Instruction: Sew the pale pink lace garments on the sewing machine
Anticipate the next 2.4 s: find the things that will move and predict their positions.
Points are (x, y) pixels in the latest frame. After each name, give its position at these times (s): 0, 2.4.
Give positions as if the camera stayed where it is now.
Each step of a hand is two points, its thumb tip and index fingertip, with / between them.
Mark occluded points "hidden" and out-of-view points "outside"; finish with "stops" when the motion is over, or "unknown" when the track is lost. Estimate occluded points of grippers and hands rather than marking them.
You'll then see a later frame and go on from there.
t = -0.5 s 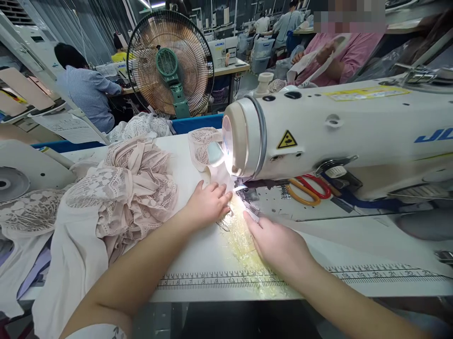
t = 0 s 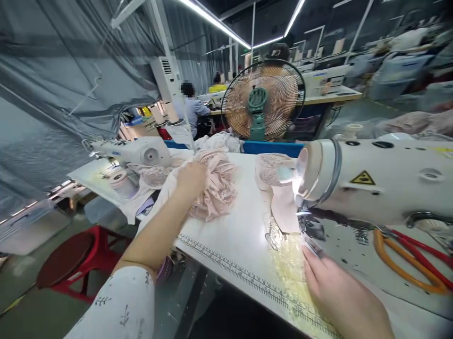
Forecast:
pale pink lace bra: (188, 179) (264, 305)
pale pink elastic strip: (368, 287) (404, 306)
left hand: (205, 176)/(206, 174) (240, 241)/(251, 243)
right hand: (312, 267)/(305, 249) outside

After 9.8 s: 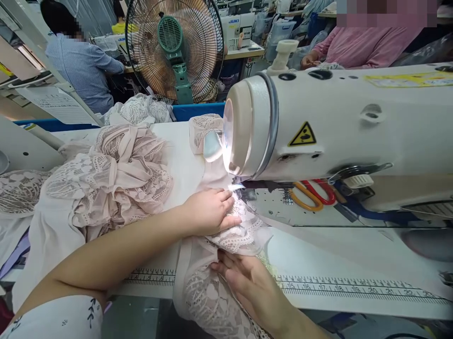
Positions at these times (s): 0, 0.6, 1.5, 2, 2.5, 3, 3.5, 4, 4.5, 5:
pale pink lace bra: (219, 245) (213, 237) (196, 241) (193, 241) (188, 227) (188, 214) (187, 208) (216, 225) (213, 230) (215, 233)
pale pink elastic strip: (304, 238) (304, 238) (319, 247) (319, 247) (316, 243) (312, 238) (302, 236) stops
left hand: (240, 222)/(233, 201) (230, 214)/(223, 197) (224, 229)/(229, 223) (227, 239)/(236, 226) (223, 209)/(233, 207) (219, 191)/(230, 192) (203, 225)/(200, 227) (217, 200)/(219, 188) (226, 202)/(219, 202) (249, 228)/(237, 224)
right hand: (227, 268)/(213, 231) (212, 245)/(206, 214) (253, 235)/(246, 228) (250, 239)/(245, 228) (241, 217)/(243, 210) (239, 214)/(240, 205) (248, 247)/(240, 243) (237, 243)/(229, 251) (235, 253)/(229, 228) (236, 259)/(223, 247)

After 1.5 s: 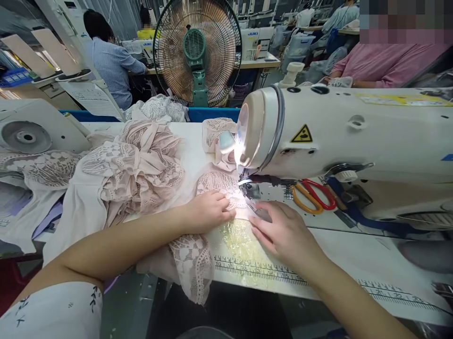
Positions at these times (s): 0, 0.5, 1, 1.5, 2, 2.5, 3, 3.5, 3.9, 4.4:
pale pink lace bra: (202, 226) (199, 226) (195, 214) (195, 203) (197, 195) (221, 213) (218, 217) (220, 219) (222, 221) (219, 223)
pale pink elastic strip: (315, 243) (315, 243) (312, 239) (309, 235) (299, 231) stops
left hand: (228, 218)/(233, 214) (230, 226)/(239, 217) (229, 201)/(238, 201) (226, 185)/(236, 188) (210, 212)/(207, 213) (224, 191)/(227, 181) (233, 193)/(226, 194) (252, 217)/(241, 214) (242, 207)/(243, 201) (240, 219)/(228, 212)
right hand: (254, 225)/(249, 219) (251, 229)/(247, 220) (245, 210)/(247, 204) (243, 207)/(244, 200) (249, 233)/(242, 229) (240, 227)/(232, 235) (237, 238)/(232, 218) (238, 243)/(226, 234) (240, 248)/(226, 235) (238, 253)/(222, 242)

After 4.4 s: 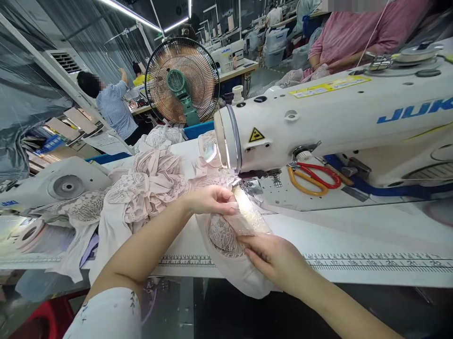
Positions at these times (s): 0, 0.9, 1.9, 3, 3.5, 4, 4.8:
red and orange scissors: (311, 177) (311, 177) (311, 177) (307, 178) (298, 210) (284, 263) (365, 269)
left hand: (238, 216)/(229, 212) (240, 195)/(240, 194) (252, 210)/(249, 214) (247, 210)/(246, 210) (246, 211)/(250, 200) (246, 213)/(250, 201) (245, 215)/(251, 203)
right hand: (250, 249)/(234, 242) (253, 245)/(248, 222) (295, 199)/(301, 209) (319, 189)/(320, 189) unknown

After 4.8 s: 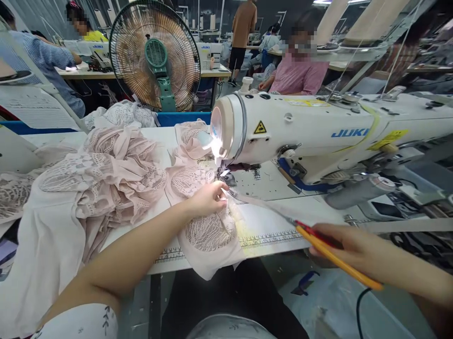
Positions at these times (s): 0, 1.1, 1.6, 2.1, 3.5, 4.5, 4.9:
pale pink lace bra: (204, 218) (201, 215) (203, 215) (203, 217) (210, 214) (210, 212) (210, 211)
red and orange scissors: (315, 237) (262, 175) stops
left hand: (226, 204)/(230, 193) (227, 204)/(230, 195) (226, 204)/(228, 192) (227, 204)/(229, 193) (217, 212)/(219, 193) (224, 204)/(216, 201) (226, 205)/(223, 190)
right hand: (304, 246)/(318, 250) (313, 315)/(326, 333) (274, 251)/(266, 236) (298, 317)/(325, 327) (231, 217)/(223, 204) (231, 214)/(227, 197) (228, 210)/(223, 201)

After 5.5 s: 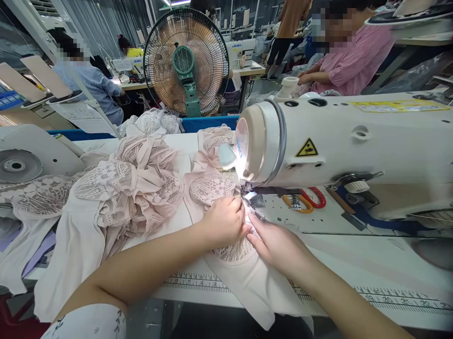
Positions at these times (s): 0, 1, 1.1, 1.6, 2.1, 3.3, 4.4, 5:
pale pink lace bra: (228, 231) (228, 233) (228, 233) (231, 229) (237, 231) (232, 209) (227, 190) (222, 178)
left hand: (251, 227)/(241, 214) (252, 226)/(244, 207) (248, 226)/(243, 208) (246, 226)/(240, 210) (250, 252)/(236, 207) (217, 205)/(218, 178) (243, 234)/(244, 229) (249, 249)/(243, 237)
right hand: (252, 233)/(248, 220) (253, 230)/(249, 212) (252, 229)/(250, 212) (256, 228)/(251, 217) (261, 237)/(255, 225) (254, 228)/(248, 215) (266, 251)/(257, 240) (264, 245)/(255, 234)

